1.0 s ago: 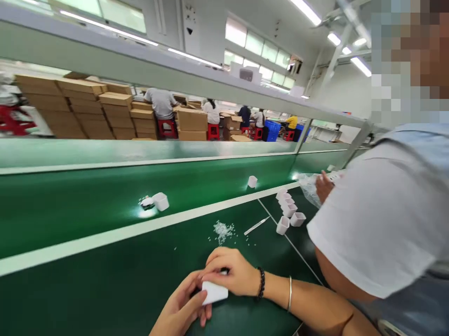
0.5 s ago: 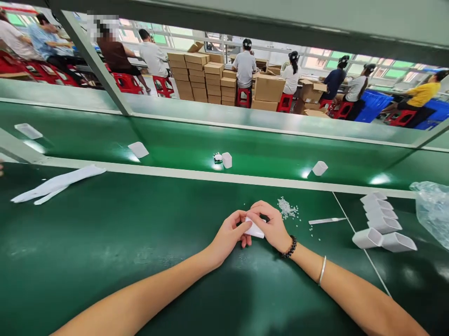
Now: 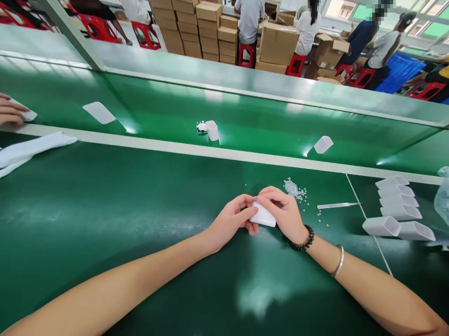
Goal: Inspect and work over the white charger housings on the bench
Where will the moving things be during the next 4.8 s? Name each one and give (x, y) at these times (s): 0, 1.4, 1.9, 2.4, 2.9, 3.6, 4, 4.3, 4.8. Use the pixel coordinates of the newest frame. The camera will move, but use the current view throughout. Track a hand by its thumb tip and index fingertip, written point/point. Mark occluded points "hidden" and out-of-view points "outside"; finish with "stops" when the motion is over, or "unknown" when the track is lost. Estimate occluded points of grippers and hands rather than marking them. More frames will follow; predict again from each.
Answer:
left hand: (262, 207)/(261, 206) (258, 203)/(259, 209) (260, 206)/(259, 210) (259, 207)/(271, 209) (259, 207)/(269, 209) (261, 208)/(264, 205) stops

